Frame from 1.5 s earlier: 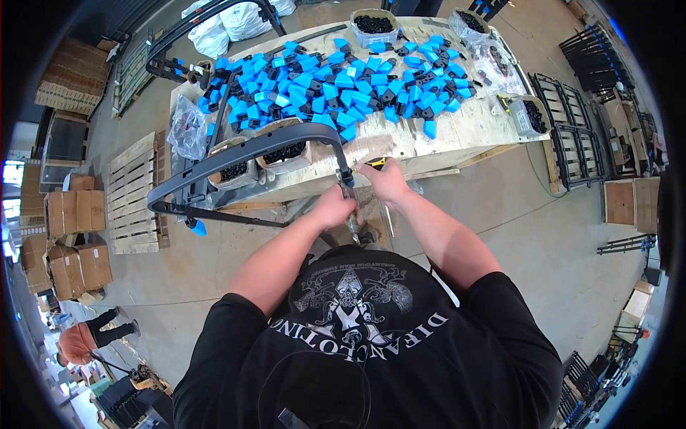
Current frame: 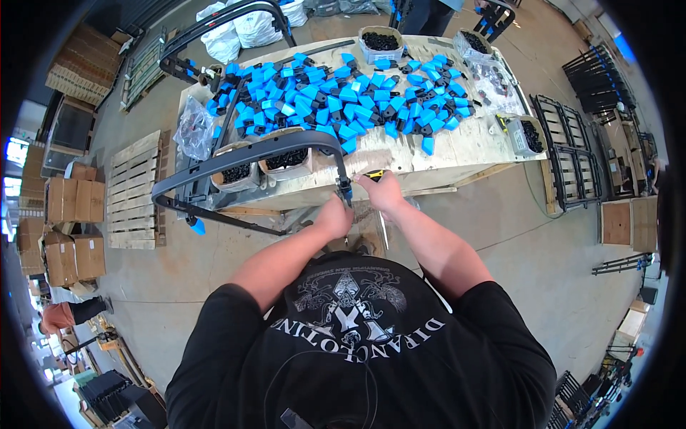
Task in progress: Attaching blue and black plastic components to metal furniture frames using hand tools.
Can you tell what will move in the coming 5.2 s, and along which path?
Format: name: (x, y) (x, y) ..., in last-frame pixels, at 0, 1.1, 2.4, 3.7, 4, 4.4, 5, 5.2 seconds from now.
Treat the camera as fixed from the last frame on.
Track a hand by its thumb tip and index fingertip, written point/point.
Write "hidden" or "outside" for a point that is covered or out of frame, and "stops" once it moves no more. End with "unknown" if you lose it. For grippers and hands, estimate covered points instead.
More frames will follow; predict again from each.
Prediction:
black metal frame with blue fittings: (249, 153) (251, 151) (251, 146) (259, 159) (257, 164) (249, 168) (260, 174) (268, 179)
yellow and black T-handle wrench: (374, 177) (375, 177) (392, 175) (236, 156) stops
silver ratchet wrench: (346, 220) (350, 222) (255, 184) (231, 167) stops
left hand: (349, 208)/(345, 209) (352, 209)/(345, 210) (261, 191)/(249, 181) (215, 215)/(211, 215) (211, 221)/(211, 224) (204, 219)/(206, 224) (216, 218)/(209, 217) (220, 220)/(211, 214)
right hand: (358, 177)/(372, 181) (357, 178)/(374, 178) (370, 181)/(391, 175) (351, 189)/(372, 186) (348, 190)/(362, 193) (351, 188)/(350, 193) (353, 197)/(365, 194) (356, 196)/(373, 184)

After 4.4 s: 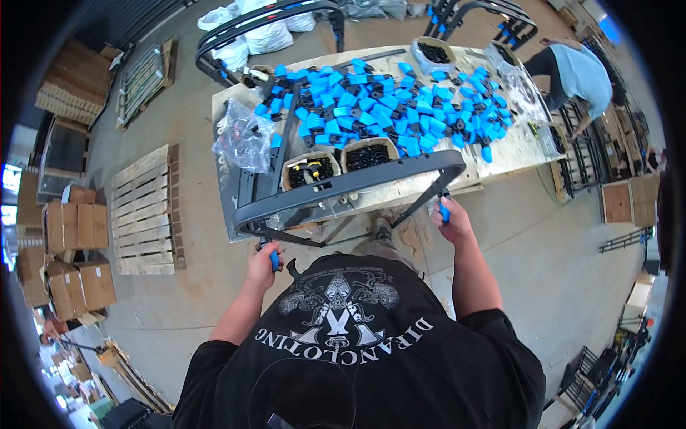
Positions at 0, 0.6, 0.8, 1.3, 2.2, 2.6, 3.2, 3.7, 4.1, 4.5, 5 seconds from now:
black metal frame with blue fittings: (345, 183) (349, 189) (352, 193) (348, 189) (340, 184) (342, 185) (344, 178) (346, 170) stops
yellow and black T-handle wrench: (310, 171) (310, 171) (310, 171) (310, 171) (310, 171) (310, 171) (310, 171) (295, 207) (284, 237) (260, 236) (265, 244)
silver ratchet wrench: (310, 180) (310, 180) (310, 180) (310, 180) (310, 180) (310, 180) (301, 206) (293, 230) (286, 253) (306, 257) (295, 256)
left hand: (275, 243)/(276, 248) (283, 240)/(270, 239) (285, 241)/(271, 235) (281, 240)/(273, 230) (284, 252)/(280, 264) (285, 242)/(273, 245) (284, 255)/(279, 262) (283, 255)/(277, 256) (266, 256)/(268, 240) (250, 243)/(250, 240) (251, 237)/(254, 240)
right hand: (440, 198)/(437, 203) (436, 206)/(444, 202) (434, 205)/(444, 192) (425, 201)/(431, 190) (296, 135)/(301, 126) (305, 130)/(310, 121) (300, 237)/(298, 225) (320, 200)/(324, 200) (304, 268)/(300, 256) (308, 266)/(313, 266) (296, 261)/(300, 256)

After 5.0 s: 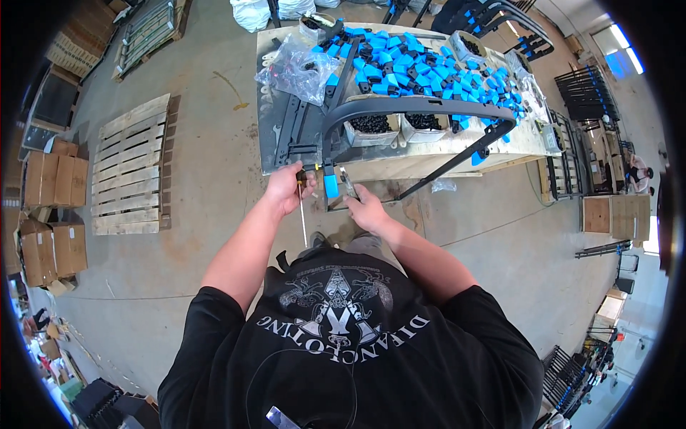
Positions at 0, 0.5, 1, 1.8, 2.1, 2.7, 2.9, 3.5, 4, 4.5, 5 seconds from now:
black metal frame with blue fittings: (423, 105) (423, 105) (423, 105) (423, 105) (423, 105) (423, 105) (423, 105) (423, 105) (423, 105) (427, 114) (399, 114)
yellow and black T-handle wrench: (300, 182) (300, 179) (301, 175) (300, 180) (302, 177) (294, 173) (265, 171) (356, 162) (380, 126) hidden hidden
silver ratchet wrench: (349, 189) (336, 185) (335, 185) (338, 183) (360, 194) (403, 217) (412, 227) (368, 189) (384, 135) hidden hidden
left hand: (301, 163)/(303, 168) (301, 165)/(303, 171) (306, 167)/(303, 170) (319, 190)/(311, 190) (318, 185)/(313, 187) (302, 172)/(303, 184) (274, 169)/(281, 178) (367, 183)/(362, 180) (320, 212)/(315, 204) (330, 183)/(309, 166) (323, 192)/(294, 167)
right hand: (345, 197)/(346, 194) (334, 197)/(339, 186) (332, 199)/(339, 190) (327, 207)/(341, 188) (330, 208)/(343, 187) (392, 210)/(393, 223) (405, 220)/(403, 231) (365, 193)/(357, 193) (385, 129)/(390, 138) (472, 161)/(476, 163) (511, 106)/(515, 94)

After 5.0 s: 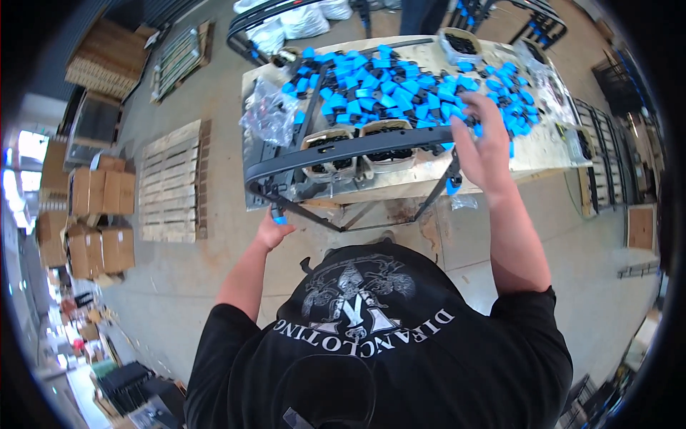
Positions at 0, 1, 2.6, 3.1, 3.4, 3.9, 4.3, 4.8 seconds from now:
black metal frame with blue fittings: (354, 147) (339, 151) (331, 157) (334, 152) (336, 152) (336, 155) (331, 154) (332, 196)
small red plastic insert: hidden hidden (279, 131) (328, 148) (326, 146) (330, 154) (327, 152) (317, 196)
left hand: (293, 226)/(272, 203) (303, 212)/(282, 198) (277, 129)/(276, 117) (324, 155)/(323, 142) (325, 155)/(323, 142) (324, 169)/(329, 148) (287, 173)/(273, 151) (264, 208)/(261, 213)
right hand: (453, 124)/(461, 105) (398, 125)/(421, 135) (346, 97)/(355, 95) (340, 100)/(346, 96) (339, 99)/(346, 95) (337, 100)/(344, 97) (332, 96)/(340, 91) (317, 102)/(322, 90)

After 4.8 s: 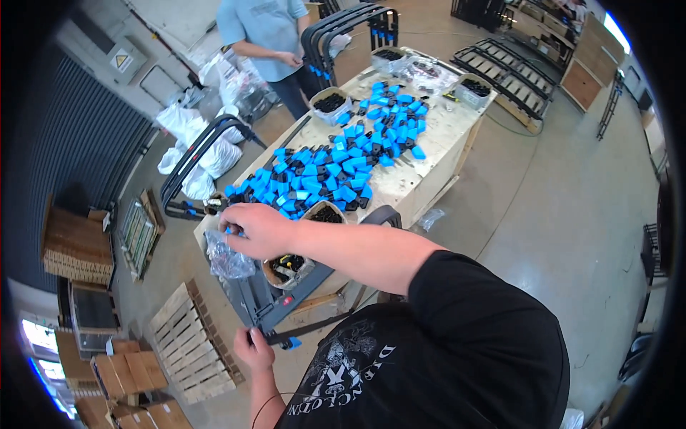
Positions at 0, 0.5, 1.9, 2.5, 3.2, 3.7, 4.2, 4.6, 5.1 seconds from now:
black metal frame with blue fittings: (295, 295) (322, 308) (459, 76) (442, 157) stops
small red plastic insert: (287, 300) (307, 320) (434, 86) (422, 87) hidden hidden hidden hidden hidden
left hand: (254, 330)/(254, 334) (258, 348)/(263, 354) (432, 91)/(433, 106) (427, 226)/(423, 225) (493, 182)/(483, 185) (509, 136)/(504, 137) (541, 106)/(535, 107) (529, 101)/(526, 104) (523, 61)/(520, 63)
right hand: (231, 242)/(230, 232) (392, 222)/(395, 228) (527, 326)/(524, 331) (545, 264)/(543, 269) (573, 230)/(572, 234) (595, 208)/(593, 213) (589, 186)/(588, 193) (600, 126)/(600, 130) (587, 99)/(588, 102)

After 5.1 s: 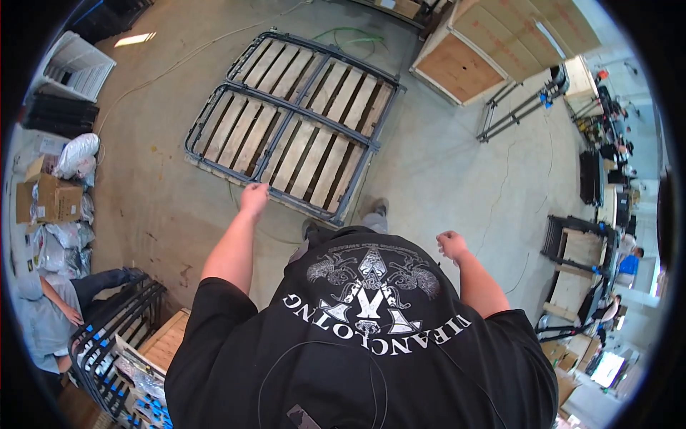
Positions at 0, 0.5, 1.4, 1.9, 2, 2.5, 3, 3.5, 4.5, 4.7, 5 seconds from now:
bare black metal frame: (279, 150) (279, 150) (286, 159) (276, 145) (276, 140) (256, 132) (366, 201) (423, 411) outside outside (300, 426)
left hand: (267, 189)/(264, 191) (282, 269)/(284, 277) (297, 203)/(292, 211) (296, 194)/(296, 199) (297, 176)/(298, 180) (258, 123)/(256, 127) (606, 353)/(599, 385) outside (401, 401)/(402, 396) (417, 376)/(421, 375) (395, 402)/(400, 399)
right hand: (436, 237)/(437, 239) (415, 161)/(417, 163) (455, 236)/(458, 238) (421, 197)/(422, 200) (410, 185)/(411, 189) (396, 155)/(397, 157) (302, 195)/(307, 217) (343, 309)/(356, 315) outside outside outside

